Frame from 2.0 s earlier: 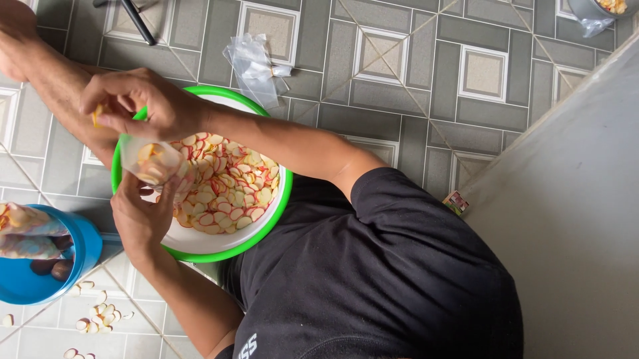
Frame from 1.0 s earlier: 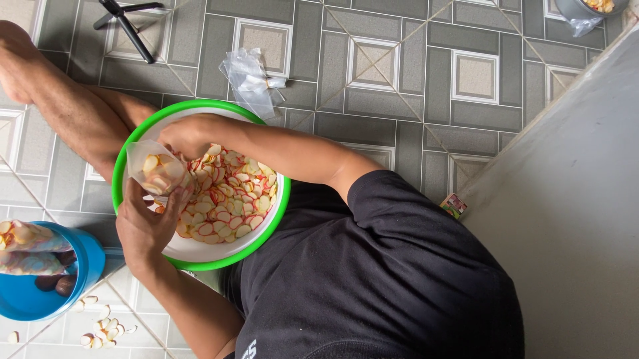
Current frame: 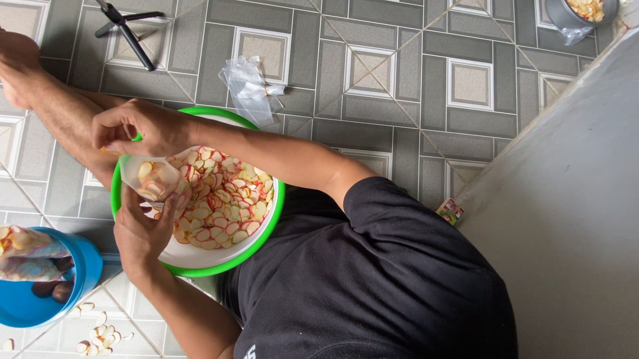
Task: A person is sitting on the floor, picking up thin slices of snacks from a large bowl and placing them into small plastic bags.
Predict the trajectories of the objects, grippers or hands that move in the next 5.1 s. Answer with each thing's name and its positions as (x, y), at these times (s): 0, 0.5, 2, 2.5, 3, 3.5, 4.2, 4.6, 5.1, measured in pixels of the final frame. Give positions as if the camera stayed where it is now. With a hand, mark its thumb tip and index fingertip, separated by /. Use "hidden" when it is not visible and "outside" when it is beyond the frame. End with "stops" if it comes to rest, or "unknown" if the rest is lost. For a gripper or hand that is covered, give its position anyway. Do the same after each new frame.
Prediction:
clear plastic bag of snack slices: (153, 179) (155, 181) (153, 177) (156, 179) (156, 178) (199, 165) (190, 186) (167, 192) (163, 190)
left hand: (173, 197)/(140, 178) (175, 200)/(146, 187) (178, 198)/(148, 196) (178, 197)/(150, 194) (179, 197)/(150, 190) (208, 185)/(187, 176) (201, 215)/(178, 184) (180, 212)/(151, 197) (179, 211)/(150, 204)
right hand: (110, 153)/(108, 154) (133, 146)/(119, 144) (181, 174)/(165, 171) (120, 153)/(122, 151) (124, 162)/(120, 165) (211, 148)/(201, 144) (203, 158)/(208, 166) (197, 191)/(183, 182) (177, 171)/(166, 169)

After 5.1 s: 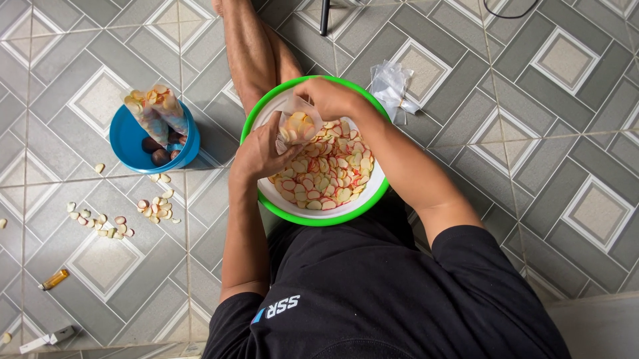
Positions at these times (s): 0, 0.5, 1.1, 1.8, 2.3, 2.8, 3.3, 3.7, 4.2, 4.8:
left hand: (299, 148)/(281, 129) (301, 141)/(286, 120) (306, 146)/(287, 117) (300, 146)/(292, 119) (304, 150)/(291, 117) (305, 139)/(292, 110) (304, 144)/(296, 116) (304, 144)/(295, 115) (304, 139)/(294, 116) (307, 138)/(290, 130)
right hand: (305, 115)/(297, 108) (301, 94)/(293, 89) (299, 105)/(290, 102) (305, 111)/(304, 115) (307, 95)/(298, 81) (309, 100)/(298, 96) (308, 102)/(295, 99) (310, 100)/(297, 97) (309, 97)/(296, 95) (305, 98)/(294, 98)

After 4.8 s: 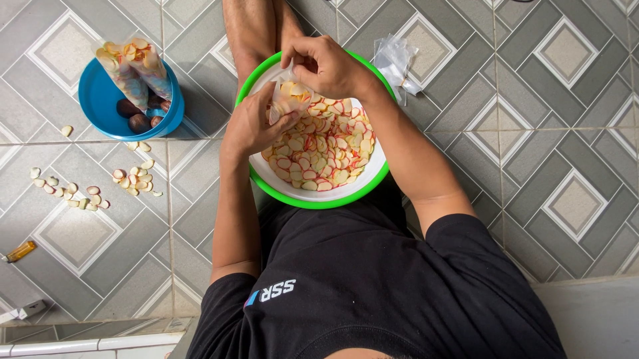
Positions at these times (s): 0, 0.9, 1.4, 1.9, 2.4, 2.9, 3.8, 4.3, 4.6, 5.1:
clear plastic bag of snack slices: (291, 97) (291, 95) (289, 92) (293, 100) (292, 98) (291, 95) (292, 90) (297, 57) (284, 60) (285, 69)
left hand: (297, 116)/(278, 106) (294, 120)/(281, 98) (294, 114)/(279, 88) (296, 120)/(283, 101) (296, 118)/(279, 105) (296, 118)/(280, 100) (292, 110)/(281, 91) (300, 75)/(295, 48) (286, 80)/(282, 54) (283, 88)/(282, 55)
right hand: (298, 72)/(287, 71) (300, 70)/(288, 61) (304, 63)/(292, 49) (294, 81)/(283, 57) (293, 75)/(281, 54) (293, 78)/(280, 52) (321, 61)/(321, 41) (321, 67)/(310, 61) (303, 61)/(297, 53) (320, 103)/(308, 96)

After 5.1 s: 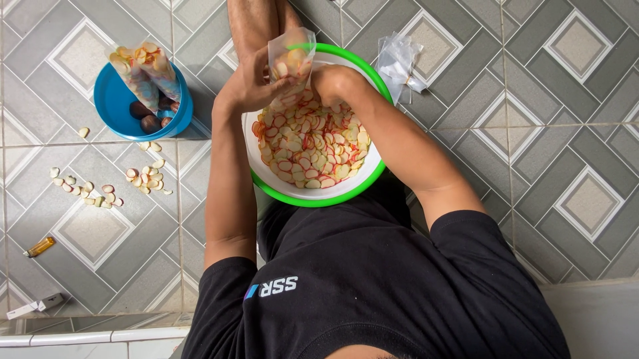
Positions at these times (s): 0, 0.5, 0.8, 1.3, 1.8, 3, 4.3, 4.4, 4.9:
left hand: (289, 83)/(287, 49) (290, 88)/(283, 65) (293, 99)/(291, 57) (294, 93)/(291, 63) (295, 90)/(288, 61) (297, 95)/(290, 63) (282, 101)/(290, 64) (286, 90)/(286, 65) (298, 87)/(289, 66)
right hand: (329, 97)/(317, 91) (323, 106)/(325, 97) (323, 109)/(316, 96) (309, 52)/(308, 51) (309, 42)/(312, 48) (299, 136)/(291, 136) (274, 113)/(284, 118) (276, 128)/(276, 132) (311, 141)/(291, 135)

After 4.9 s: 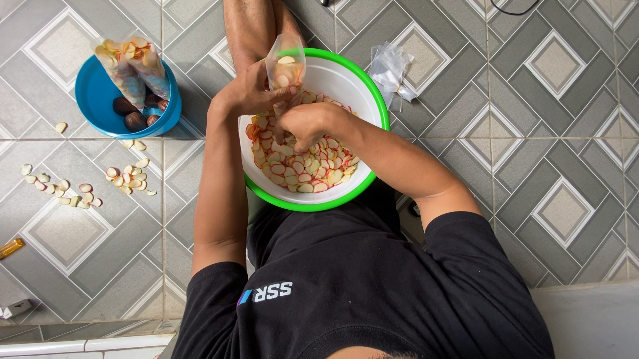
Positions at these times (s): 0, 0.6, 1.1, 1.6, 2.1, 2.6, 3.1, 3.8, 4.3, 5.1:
thin snack slice: hidden (279, 144) (286, 35) (293, 42) hidden hidden hidden hidden hidden hidden
pinch of thin snack slices: hidden hidden hidden hidden hidden hidden hidden hidden (269, 140) (295, 35)
left hand: (292, 95)/(284, 74) (284, 95)/(282, 74) (293, 94)/(283, 76) (293, 99)/(282, 76) (284, 110)/(285, 76) (287, 104)/(285, 68) (289, 103)/(286, 65) (288, 104)/(287, 66) (285, 103)/(287, 61) (286, 106)/(283, 69)
right hand: (304, 148)/(283, 142) (287, 138)/(281, 139) (301, 40)/(296, 33) (303, 46)/(299, 41) (291, 102)/(298, 105) (291, 156)/(260, 138) (286, 152)/(272, 148) (285, 157)/(273, 154) (278, 146)/(271, 146) (304, 45)/(297, 42)

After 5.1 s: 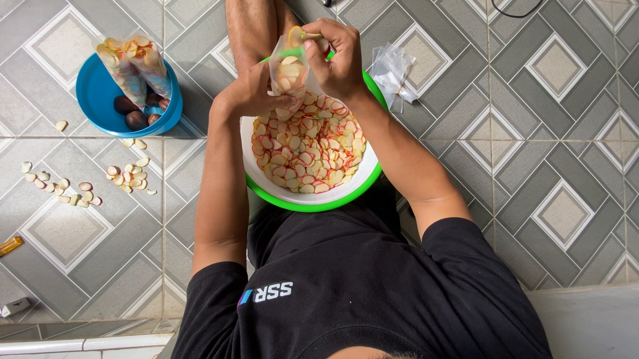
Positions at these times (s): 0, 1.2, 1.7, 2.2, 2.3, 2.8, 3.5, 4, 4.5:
right hand: (307, 46)/(300, 43) (306, 38)/(290, 21) (282, 139)/(282, 149) (304, 154)/(283, 148) (307, 158)/(285, 151) (302, 150)/(291, 148) (303, 142)/(291, 145) (304, 141)/(292, 144) (298, 146)/(296, 152)

